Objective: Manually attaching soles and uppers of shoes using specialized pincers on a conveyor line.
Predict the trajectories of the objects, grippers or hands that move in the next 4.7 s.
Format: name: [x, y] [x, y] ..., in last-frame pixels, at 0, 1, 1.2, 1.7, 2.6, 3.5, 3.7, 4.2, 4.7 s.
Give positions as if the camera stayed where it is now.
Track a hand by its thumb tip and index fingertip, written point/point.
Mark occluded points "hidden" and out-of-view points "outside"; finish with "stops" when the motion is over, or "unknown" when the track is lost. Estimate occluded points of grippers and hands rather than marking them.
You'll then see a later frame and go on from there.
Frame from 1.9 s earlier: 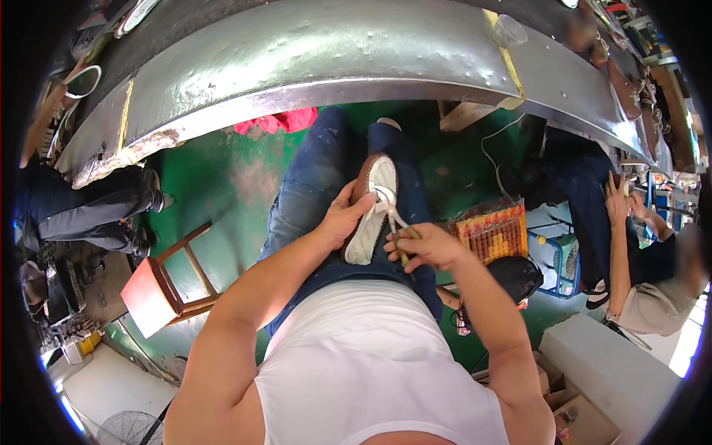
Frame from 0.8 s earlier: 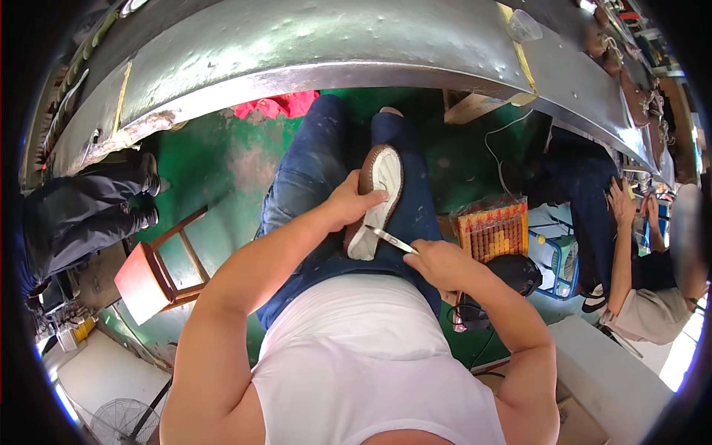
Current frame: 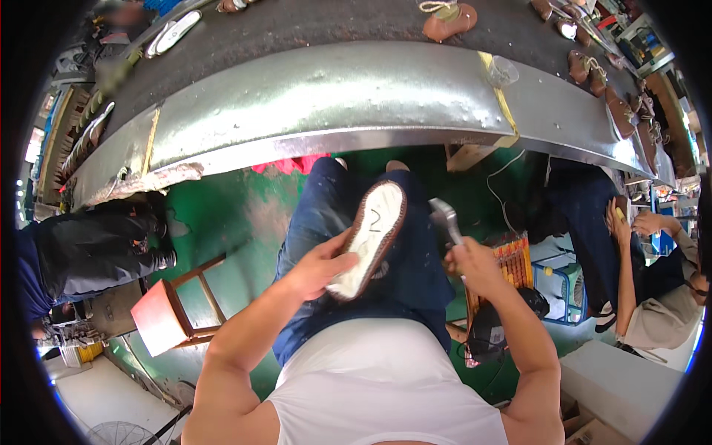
metal lasting pincers: [449, 226] [554, 110] [560, 119] [561, 119] [531, 124] [395, 244] [397, 244] [386, 224] [404, 244]
brown leather shoe on a last: [369, 239] [417, 11] stops
brown leather shoe on a last: hidden outside outside outside [275, 90] [361, 237] stops
brown leather shoe on a last: hidden outside outside outside [228, 79] [224, 98] stops
left hand: [357, 258]/[360, 229] outside outside outside [283, 107]/[273, 58] [352, 197]/[355, 178] [366, 212]/[367, 184] [358, 203]/[364, 185] [369, 201]/[373, 185]
right hand: [455, 247]/[454, 253] [554, 117]/[567, 118] [561, 128]/[572, 129] [559, 127]/[571, 126] [524, 137]/[525, 135] [401, 272]/[403, 263] [394, 269]/[392, 262] [388, 244]/[393, 239] [410, 263]/[414, 259]

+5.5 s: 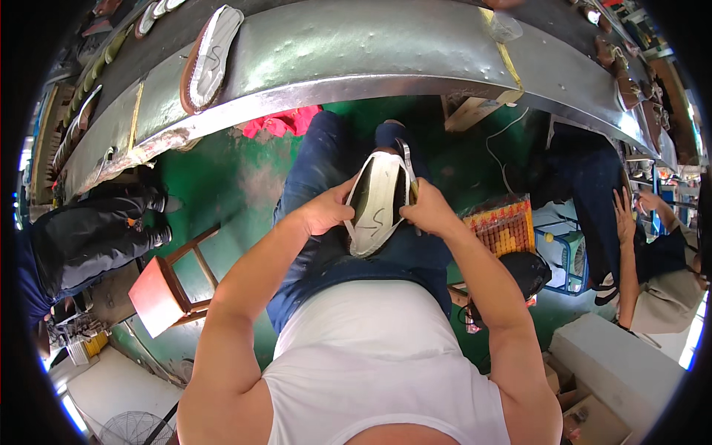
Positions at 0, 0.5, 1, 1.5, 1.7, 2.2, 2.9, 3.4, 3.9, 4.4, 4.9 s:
metal lasting pincers: [409, 176] [398, 221] [389, 227] [411, 205] [423, 200] [414, 192] [425, 208] [403, 210] [383, 210] [399, 218] [405, 165]
left hand: [358, 219]/[374, 182] [366, 231]/[364, 191] [355, 196]/[360, 189] [376, 214]/[377, 185] [374, 215]/[381, 188] [369, 238]/[356, 193] [378, 215]/[368, 165] [370, 210]/[369, 205] [357, 183]/[368, 174] [375, 186]/[378, 175] [386, 193]/[381, 185]
right hand: [400, 208]/[410, 193] [425, 238]/[416, 210] [413, 243]/[410, 226] [426, 224]/[428, 209] [434, 218]/[439, 212] [422, 211]/[427, 218] [430, 239]/[429, 228] [420, 232]/[423, 227] [387, 236]/[398, 236] [395, 234]/[393, 239] [414, 187]/[418, 202]

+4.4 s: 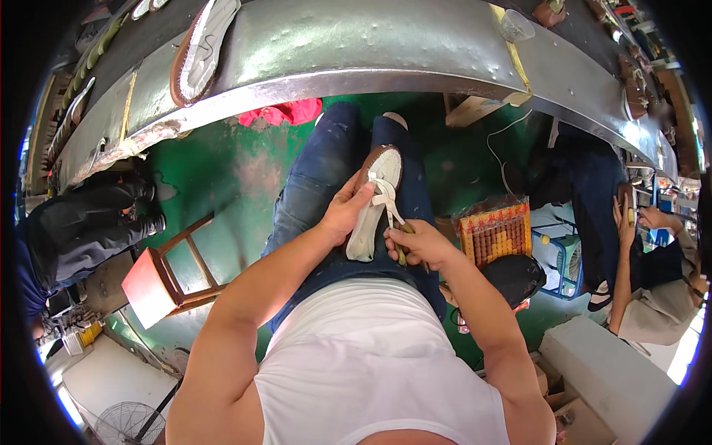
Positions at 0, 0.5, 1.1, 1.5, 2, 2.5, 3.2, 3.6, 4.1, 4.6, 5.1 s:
metal lasting pincers: [394, 217] [403, 163] [387, 234] [384, 234] [398, 237] [386, 211] [419, 200] [415, 197] [416, 197] [391, 200] [382, 196]
brown leather shoe on a last: [374, 204] [375, 208] [372, 205] [371, 204] [379, 201] [373, 203] [325, 13] outside outside stops
brown leather shoe on a last: [204, 49] [204, 49] [204, 49] [204, 49] [204, 49] [204, 49] [204, 49] [204, 63] [206, 83] [349, 199] [352, 200]
left hand: [370, 183]/[373, 171] [382, 190]/[377, 182] [381, 193]/[381, 184] [375, 189]/[376, 181] [367, 234]/[354, 196] [363, 227]/[352, 191] [272, 33]/[288, 21] outside [194, 16]/[224, 11] [351, 164]/[348, 135] [347, 165]/[350, 141]
right hand: [389, 233]/[388, 238] [411, 187]/[415, 202] [402, 246]/[413, 238] [397, 246]/[410, 236] [411, 250]/[427, 255] [392, 229]/[406, 227] [425, 200]/[411, 217] [422, 198]/[407, 215] [424, 194]/[408, 214] [395, 233]/[394, 222] [384, 206]/[375, 211]

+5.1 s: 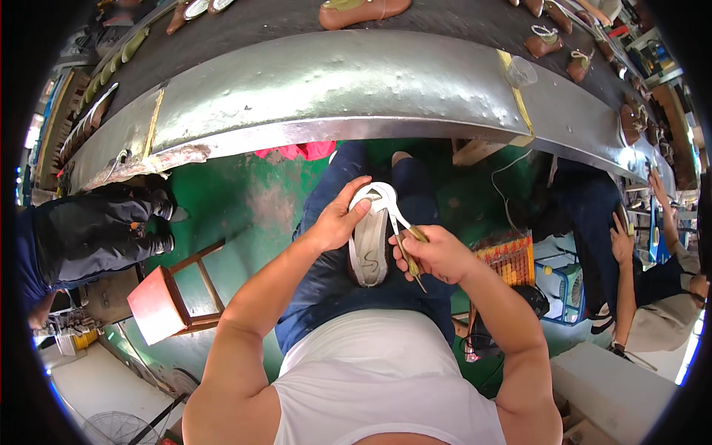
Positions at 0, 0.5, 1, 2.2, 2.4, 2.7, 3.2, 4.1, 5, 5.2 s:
metal lasting pincers: [400, 231] [388, 225] [397, 193] [403, 186] [409, 184] [420, 203] [422, 257] [400, 252] [409, 222] [406, 222]
brown leather shoe on a last: [369, 235] [364, 234] [368, 235] [384, 233] [389, 230] [387, 234] [394, 234] [389, 230] stops
left hand: [369, 202]/[370, 179] [360, 202]/[364, 179] [362, 199]/[365, 179] [324, 193]/[332, 199] [327, 200]/[328, 193] [371, 228]/[373, 225] [378, 262]/[375, 218] [362, 218]/[370, 218] [380, 248]/[377, 214] [374, 258]/[359, 220]
right hand: [403, 240]/[394, 245] [397, 249]/[401, 241] [395, 224]/[397, 215] [403, 237]/[394, 225] [403, 230]/[395, 214] [403, 240]/[409, 222] [439, 277]/[439, 254] [422, 271]/[420, 246] [417, 235]/[427, 236] [413, 246]/[418, 247]

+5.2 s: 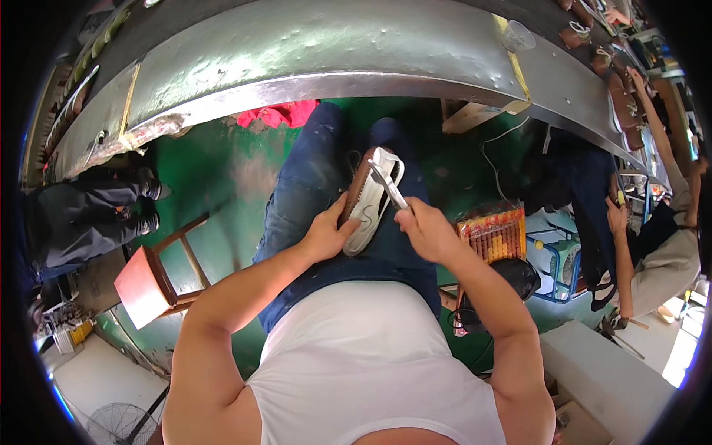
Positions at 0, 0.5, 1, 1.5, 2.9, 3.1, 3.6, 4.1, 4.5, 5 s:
metal lasting pincers: [390, 188] [428, 200] [407, 215] [401, 215] [399, 183] [400, 188] [389, 234] [404, 240] [392, 221] [428, 196]
brown leather shoe on a last: [370, 200] [354, 162] [363, 209] [375, 208] [371, 210] [371, 207] [371, 208] [382, 208] [380, 205] [347, 123]
left hand: [357, 227]/[342, 187] [345, 150]/[327, 121] [357, 208]/[353, 192] [366, 204]/[360, 203] [386, 198]/[370, 184] [386, 199]/[372, 184] [386, 196]/[377, 185] [376, 234]/[358, 189] [371, 232]/[354, 187] [306, 121]/[365, 137]
right hand: [398, 213]/[403, 214] [428, 211]/[419, 220] [415, 241]/[417, 239] [414, 241]/[421, 236] [407, 195]/[419, 203] [411, 199]/[422, 209] [405, 246]/[416, 245] [420, 251]/[429, 268] [407, 237]/[418, 239] [435, 207]/[428, 222]

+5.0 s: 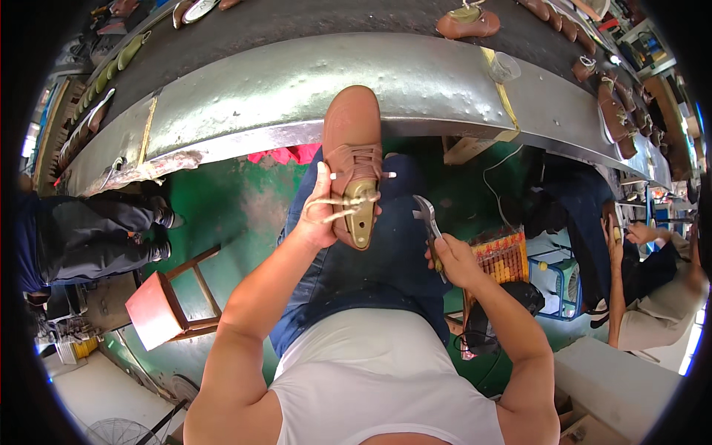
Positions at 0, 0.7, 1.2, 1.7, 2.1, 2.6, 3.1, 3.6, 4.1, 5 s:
metal lasting pincers: [431, 228] [446, 116] [440, 87] [444, 104] [462, 124] [457, 119] [442, 90] [433, 179] [428, 225] [399, 225]
brown leather shoe on a last: [353, 165] [322, 145] [411, 2] [449, 12] stops
brown leather shoe on a last: [200, 9] [200, 9] [200, 9] [200, 9] [200, 9] outside [240, 63] [272, 48] [358, 225] [371, 233]
brown leather shoe on a last: [181, 13] [181, 13] [181, 13] [181, 13] outside outside [219, 41] [209, 82] stops
left hand: [316, 162]/[370, 176] [263, 151]/[300, 141] outside [280, 1]/outside [237, 8]/outside outside [198, 76]/[182, 97] [284, 42]/[269, 32] [358, 208]/[344, 164] [368, 195]/[371, 177]
right hand: [437, 238]/[431, 253] [455, 139]/[472, 123] [452, 102]/[465, 85] [457, 115]/[471, 93] [465, 127]/[484, 110] [462, 121]/[482, 106] [454, 103]/[468, 87] [431, 206]/[433, 204] [423, 250]/[418, 244] [397, 252]/[396, 248]

